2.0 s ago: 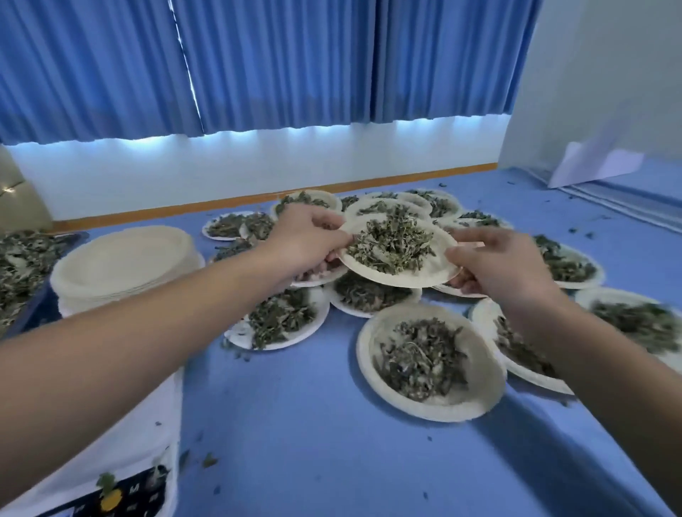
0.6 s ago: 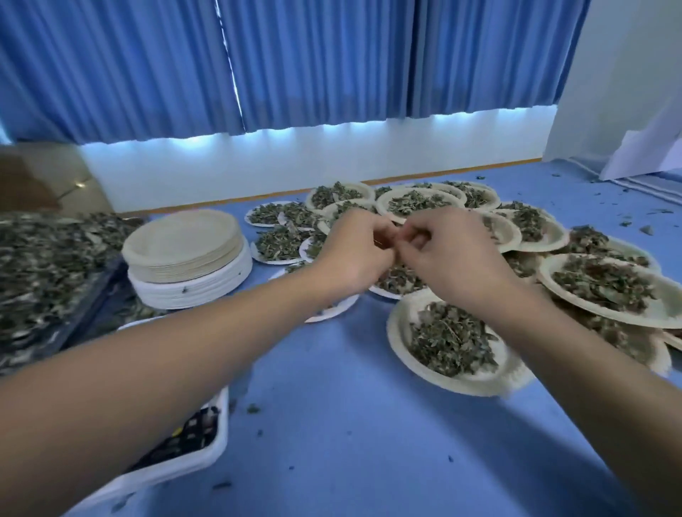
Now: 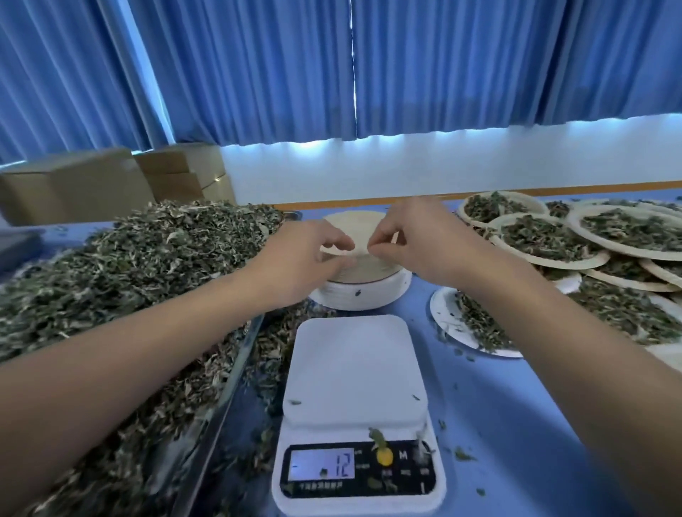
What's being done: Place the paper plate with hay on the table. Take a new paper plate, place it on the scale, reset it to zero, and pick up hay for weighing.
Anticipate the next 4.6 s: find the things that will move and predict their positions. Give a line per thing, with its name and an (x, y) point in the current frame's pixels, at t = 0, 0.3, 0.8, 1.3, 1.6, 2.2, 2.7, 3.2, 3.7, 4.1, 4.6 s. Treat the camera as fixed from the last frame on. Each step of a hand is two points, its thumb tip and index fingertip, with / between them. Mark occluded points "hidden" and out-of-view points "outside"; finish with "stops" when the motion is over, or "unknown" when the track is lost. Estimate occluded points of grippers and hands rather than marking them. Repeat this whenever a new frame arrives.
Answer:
beige paper plate: (357, 232) (350, 233) (350, 234) (346, 267) (354, 346) (356, 362) stops
handful of hay: hidden hidden hidden hidden hidden hidden hidden hidden (220, 259) (198, 262) (285, 248)
left hand: (352, 258)/(353, 247) (348, 265)/(355, 258) (346, 262)/(354, 255) (338, 301)/(347, 290) (348, 405)/(363, 382) (246, 298)/(225, 283) (257, 289)/(253, 299) (256, 286)/(251, 298) (204, 231)/(206, 270) (162, 215)/(175, 247) (258, 202)/(283, 227)
right hand: (374, 247)/(371, 254) (359, 257)/(361, 263) (354, 248)/(358, 253) (389, 296)/(374, 289) (392, 374)/(387, 360) (467, 303)/(465, 344) (443, 321)/(458, 367) (436, 329)/(460, 368) stops

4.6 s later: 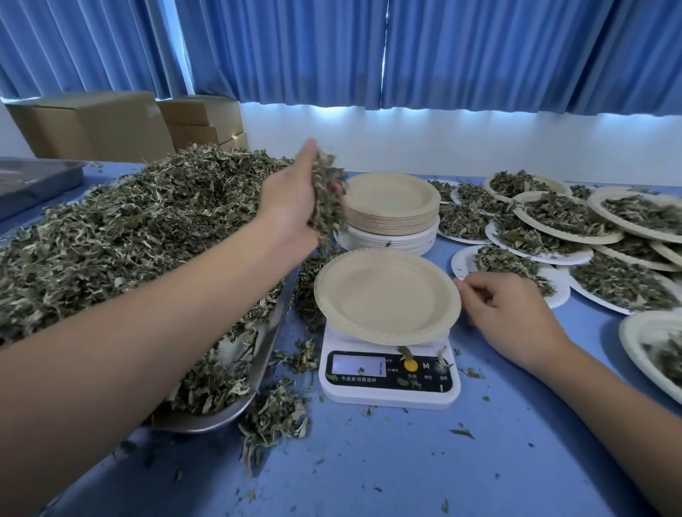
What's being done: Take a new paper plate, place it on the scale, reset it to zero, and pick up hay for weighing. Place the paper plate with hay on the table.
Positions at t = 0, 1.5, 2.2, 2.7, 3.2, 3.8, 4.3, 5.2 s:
beige paper plate: (387, 295) (387, 295) (394, 295) (568, 275) outside outside stops
handful of hay: (327, 196) (391, 287) (397, 288) (576, 268) outside outside outside hidden
left hand: (318, 145)/(335, 172) (277, 278)/(280, 279) (351, 275)/(346, 270) (505, 253)/(504, 247) outside/(671, 301) outside (446, 204)/(458, 212) (371, 211)/(377, 210)
right hand: (458, 279)/(475, 313) (458, 280)/(474, 312) (453, 284)/(461, 263) (632, 279)/(646, 260) outside outside (479, 201)/(476, 218) (390, 207)/(387, 217)

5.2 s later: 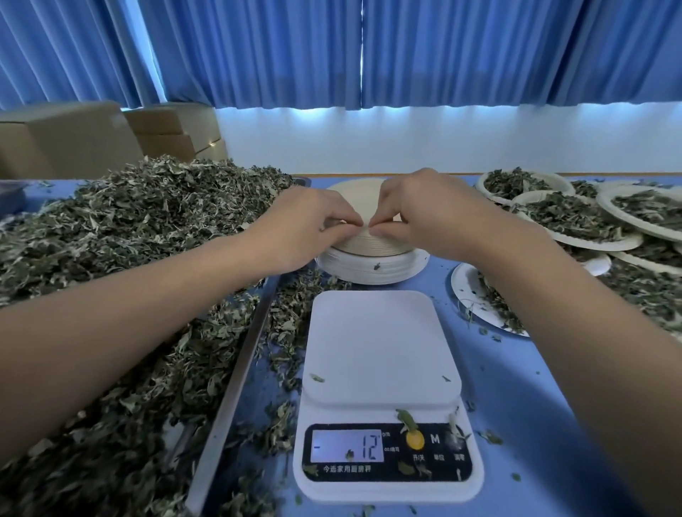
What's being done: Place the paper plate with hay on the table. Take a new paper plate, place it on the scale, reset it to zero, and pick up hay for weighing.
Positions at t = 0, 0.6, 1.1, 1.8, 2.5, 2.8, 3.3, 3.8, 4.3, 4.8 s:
beige paper plate: (364, 203) (366, 202) (366, 203) (370, 198) (379, 333) stops
handful of hay: hidden hidden hidden hidden hidden hidden (233, 266) (379, 263) (375, 325) (375, 325)
left hand: (354, 228)/(362, 225) (355, 232)/(362, 227) (354, 231)/(362, 222) (358, 219)/(367, 213) (257, 296)/(268, 295) (235, 346)/(224, 339) (241, 255)/(225, 285) (393, 227)/(368, 266) (255, 248)/(248, 222) (245, 268)/(260, 274)
right hand: (376, 223)/(374, 233) (385, 213)/(377, 228) (379, 225)/(387, 234) (375, 192)/(385, 212) (511, 269)/(513, 333) (503, 275)/(509, 332) (470, 297)/(505, 344) (469, 305)/(509, 349) stops

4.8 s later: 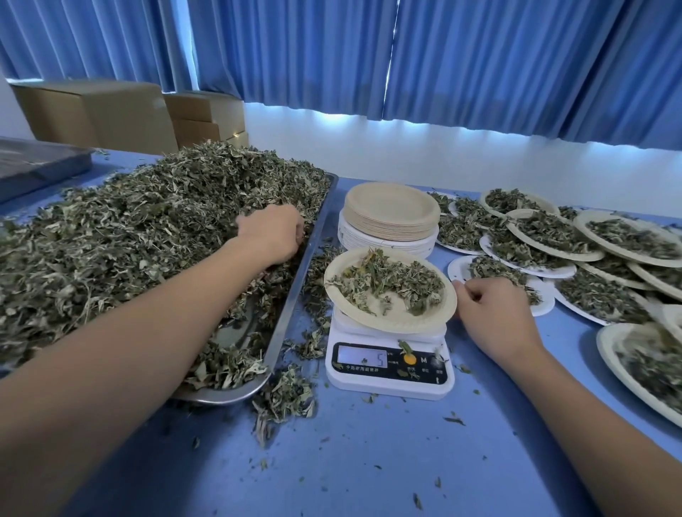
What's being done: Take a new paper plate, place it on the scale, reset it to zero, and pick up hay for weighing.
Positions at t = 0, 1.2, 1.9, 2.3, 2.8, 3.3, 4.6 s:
left hand: (287, 237)/(299, 243) (396, 275)/(401, 262) (274, 291)/(279, 265) (277, 266)/(283, 252) (272, 230)/(279, 231) (277, 217)/(289, 217) (283, 281)/(290, 256)

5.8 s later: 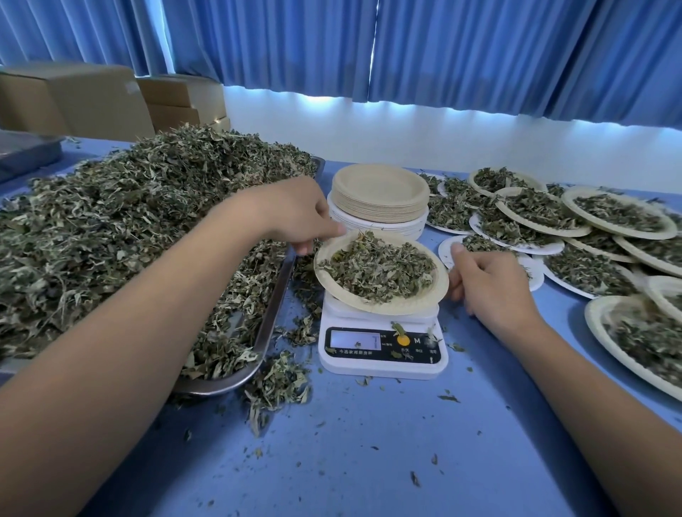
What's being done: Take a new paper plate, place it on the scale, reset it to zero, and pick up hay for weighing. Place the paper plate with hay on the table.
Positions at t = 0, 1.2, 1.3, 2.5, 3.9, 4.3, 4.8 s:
beige paper plate: (382, 272) (638, 256) (665, 252) outside hidden hidden hidden
handful of hay: (378, 267) (640, 249) (668, 245) outside hidden hidden hidden
left hand: (345, 229)/(321, 243) (574, 242)/(569, 242) (599, 240)/(594, 242) outside (373, 174)/(371, 182) (360, 192)/(364, 196) (371, 192)/(374, 192)
right hand: (456, 243)/(453, 290) outside outside outside (394, 176)/(396, 187) (373, 199)/(372, 207) (376, 185)/(380, 192)

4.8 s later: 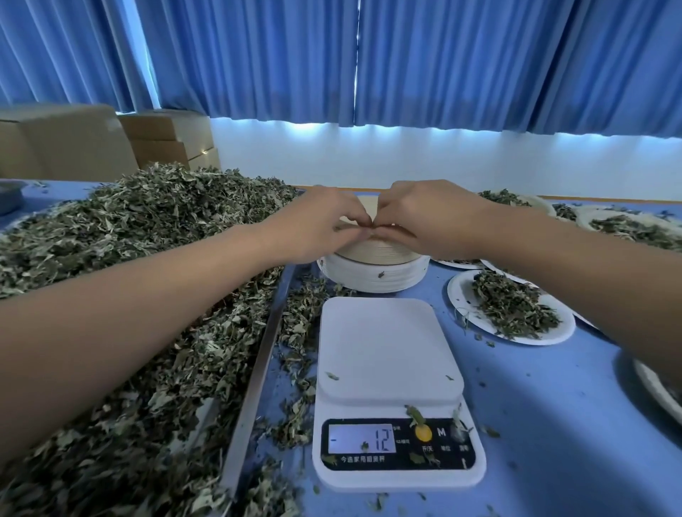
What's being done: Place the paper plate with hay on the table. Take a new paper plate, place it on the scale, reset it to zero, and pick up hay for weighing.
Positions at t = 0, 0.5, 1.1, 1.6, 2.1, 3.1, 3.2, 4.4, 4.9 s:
beige paper plate: (371, 217) (382, 249) (392, 316) stops
handful of hay: hidden hidden hidden hidden (266, 254) (344, 253) (374, 265) (388, 305) (388, 305)
left hand: (367, 232)/(370, 231) (363, 281)/(373, 274) (299, 253)/(310, 258) (274, 273)/(276, 264) (272, 257)/(267, 256) (352, 222)/(355, 223) (395, 241)/(389, 242) (249, 283)/(261, 283) (327, 256)/(320, 247)
right hand: (372, 226)/(376, 231) (418, 227)/(418, 230) (505, 324)/(535, 356) (494, 334)/(525, 362) stops

